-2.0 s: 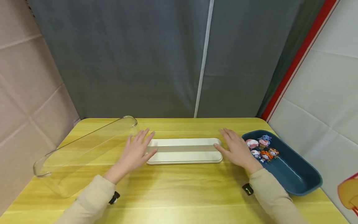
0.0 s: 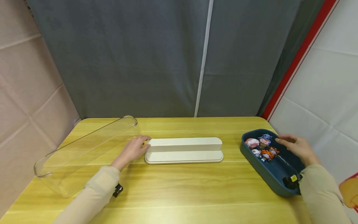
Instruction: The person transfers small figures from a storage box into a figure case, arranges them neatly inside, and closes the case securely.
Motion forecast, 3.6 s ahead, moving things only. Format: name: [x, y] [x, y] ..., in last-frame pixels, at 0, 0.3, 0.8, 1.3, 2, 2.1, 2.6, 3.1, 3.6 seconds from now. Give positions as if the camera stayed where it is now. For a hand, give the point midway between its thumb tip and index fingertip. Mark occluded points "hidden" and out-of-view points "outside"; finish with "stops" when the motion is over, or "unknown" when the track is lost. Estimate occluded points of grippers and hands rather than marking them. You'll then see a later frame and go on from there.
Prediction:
small figure with red and yellow headpiece: [274, 151] [274, 151] [274, 151] [273, 150] [273, 150] [273, 150] [275, 149] [274, 143] [260, 135]
right hand: [281, 139] [279, 142] [277, 146] [275, 149] [274, 151] [275, 151] [275, 150] [275, 142] [260, 133]

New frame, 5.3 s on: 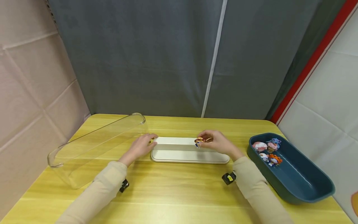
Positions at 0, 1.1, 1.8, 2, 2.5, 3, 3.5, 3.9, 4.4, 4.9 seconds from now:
small figure with red and yellow headpiece: [200, 142] [176, 148] [167, 151] [166, 152] stops
right hand: [198, 142] [173, 149] [164, 151] [164, 152] [162, 152] [161, 152] [161, 152] [169, 150] [183, 148] [198, 146]

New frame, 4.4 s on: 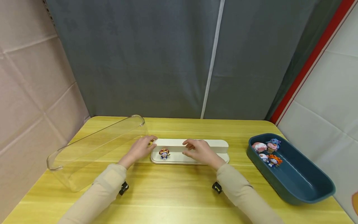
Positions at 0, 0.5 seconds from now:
right hand: [182, 150] [198, 147]

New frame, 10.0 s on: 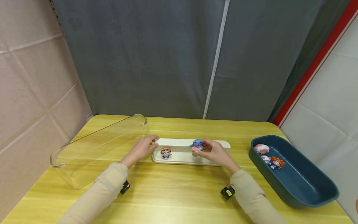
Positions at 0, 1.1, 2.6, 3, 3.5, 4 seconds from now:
blue and pink figure: [197, 147] [184, 150] [180, 151] stops
right hand: [196, 149] [182, 152] [180, 153] [182, 153] [193, 153] [209, 151]

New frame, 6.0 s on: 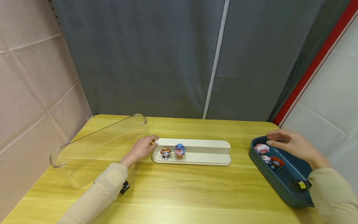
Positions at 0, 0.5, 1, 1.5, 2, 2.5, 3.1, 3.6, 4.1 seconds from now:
pink and white figure: [262, 149] [262, 149] [262, 149] [262, 148] [262, 148] [262, 148] [268, 146] [271, 142] hidden
right hand: [270, 139] [269, 144] [267, 146] [265, 148] [262, 148] [262, 148] [269, 145] [273, 141] unknown

